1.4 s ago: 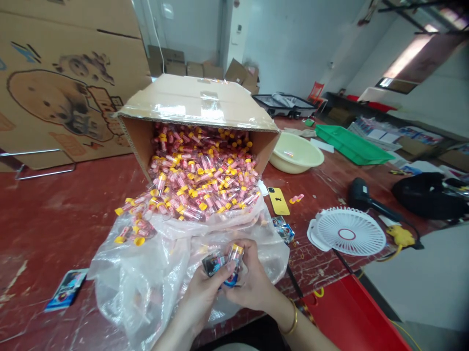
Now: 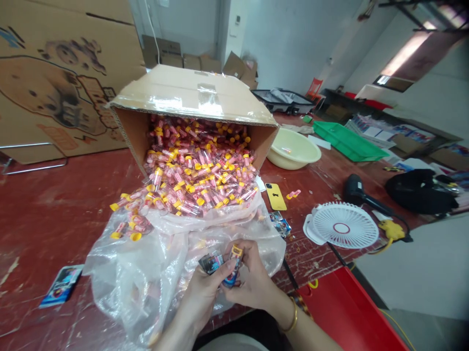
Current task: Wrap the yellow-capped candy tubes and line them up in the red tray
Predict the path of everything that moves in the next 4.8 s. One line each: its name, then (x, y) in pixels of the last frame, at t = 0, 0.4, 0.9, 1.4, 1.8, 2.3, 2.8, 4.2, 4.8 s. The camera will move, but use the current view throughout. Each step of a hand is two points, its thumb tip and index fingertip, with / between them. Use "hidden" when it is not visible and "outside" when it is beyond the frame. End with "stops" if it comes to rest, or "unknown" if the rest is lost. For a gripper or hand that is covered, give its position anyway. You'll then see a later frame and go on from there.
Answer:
stack of blue printed wrapper sleeves: (211, 264) (248, 280) (280, 305) (261, 298) (211, 274) (202, 263) hidden (201, 260) (199, 249)
yellow-capped candy tube: (234, 265) (272, 279) outside hidden hidden hidden hidden hidden hidden
yellow-capped candy tube: hidden hidden hidden hidden hidden hidden hidden (217, 228) (211, 251)
left hand: (235, 261)/(235, 257) (264, 273)/(264, 271) (300, 309)/(291, 294) (281, 299)/(272, 291) (229, 265)/(227, 266) (217, 255)/(217, 256) unknown
right hand: (226, 287)/(233, 252) (284, 276)/(285, 272) outside outside (247, 193)/(243, 187) (236, 191)/(237, 184) (237, 180)/(231, 177) (220, 233)/(226, 216) (207, 279)/(213, 242)

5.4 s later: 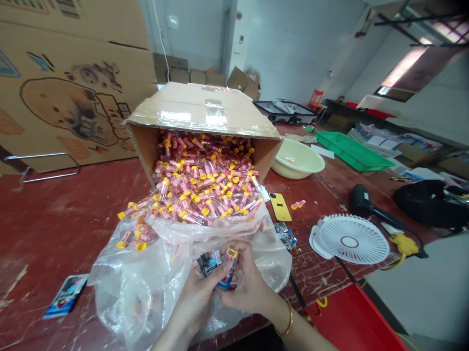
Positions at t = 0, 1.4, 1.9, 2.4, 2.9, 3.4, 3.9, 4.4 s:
stack of blue printed wrapper sleeves: (210, 262) (262, 292) (223, 277) (211, 268) (211, 268) (210, 260) (212, 265) (233, 279)
yellow-capped candy tube: (229, 267) outside hidden hidden hidden hidden hidden hidden
yellow-capped candy tube: hidden hidden hidden (245, 212) (229, 241) (224, 266) (231, 267) (260, 272)
left hand: (232, 262)/(231, 254) (275, 293)/(273, 283) (239, 274)/(235, 276) (226, 262)/(227, 265) (232, 269)/(224, 273) (227, 252)/(229, 250) (231, 262)/(233, 255) (243, 267)/(248, 270)
right hand: (220, 292)/(228, 256) outside (255, 195)/(252, 189) (250, 209)/(246, 205) (232, 249)/(230, 231) (217, 311)/(221, 255) (224, 291)/(230, 254) (270, 267)/(271, 262)

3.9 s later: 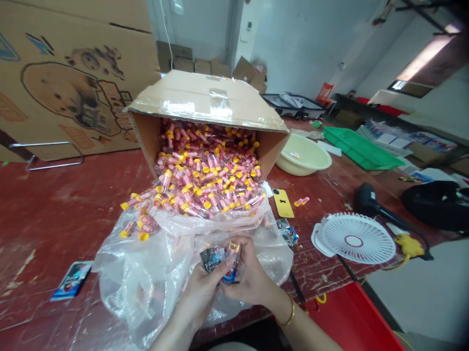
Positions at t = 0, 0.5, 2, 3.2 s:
stack of blue printed wrapper sleeves: (213, 258) (234, 273) (234, 275) (217, 266)
yellow-capped candy tube: (232, 261) (261, 267) hidden hidden
left hand: (232, 256)/(234, 249) (244, 262)/(249, 264) (247, 272)/(245, 271) (238, 263)/(237, 257)
right hand: (224, 284)/(231, 248) (272, 263)/(273, 258) (266, 196)/(263, 190) (240, 264)/(243, 242)

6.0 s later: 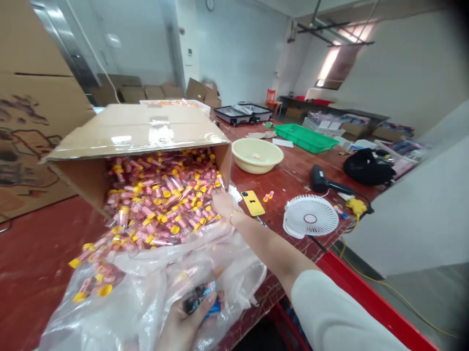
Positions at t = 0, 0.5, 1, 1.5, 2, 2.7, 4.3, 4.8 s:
stack of blue printed wrapper sleeves: (202, 299) (194, 290) (203, 290) (203, 294) (204, 286) (212, 282) hidden (209, 280)
yellow-capped candy tube: hidden hidden (218, 252) (213, 267) (222, 282) (232, 274) hidden hidden
left hand: (215, 289)/(218, 291) (208, 282)/(210, 285) (225, 289)/(218, 292) (216, 277)/(221, 278) (221, 277)/(224, 275) (229, 278)/(228, 272) unknown
right hand: (213, 199)/(212, 194) (218, 209)/(216, 211) (219, 255)/(223, 244) (213, 262)/(216, 260) (218, 313)/(219, 270) (226, 300)/(233, 264) (315, 261)/(316, 261) (263, 243)/(261, 237)

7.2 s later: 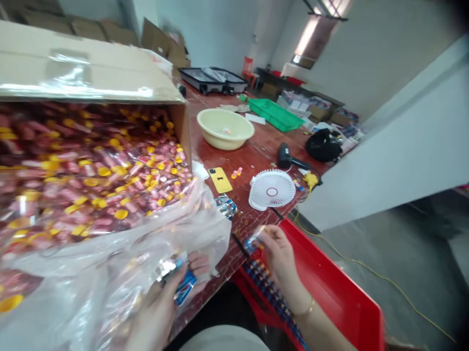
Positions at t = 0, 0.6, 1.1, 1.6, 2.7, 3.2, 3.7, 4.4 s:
stack of blue printed wrapper sleeves: (176, 276) (168, 273) (149, 279) (116, 296) (120, 287) (122, 290) (159, 277) (164, 275)
yellow-capped candy tube: hidden hidden hidden (140, 205) (152, 273) (155, 272) (199, 253) hidden
left hand: (190, 261)/(194, 253) (181, 261)/(176, 250) (164, 268)/(165, 267) (137, 280)/(142, 274) (147, 268)/(159, 259) (150, 270)/(161, 266) (174, 263)/(179, 254) (181, 262)/(182, 259)
right hand: (261, 236)/(261, 233) (264, 236)/(265, 236) (277, 228)/(282, 225) (136, 206)/(137, 204) (148, 309)/(149, 261) (153, 302)/(153, 261) (213, 249)/(219, 243) (265, 240)/(266, 241)

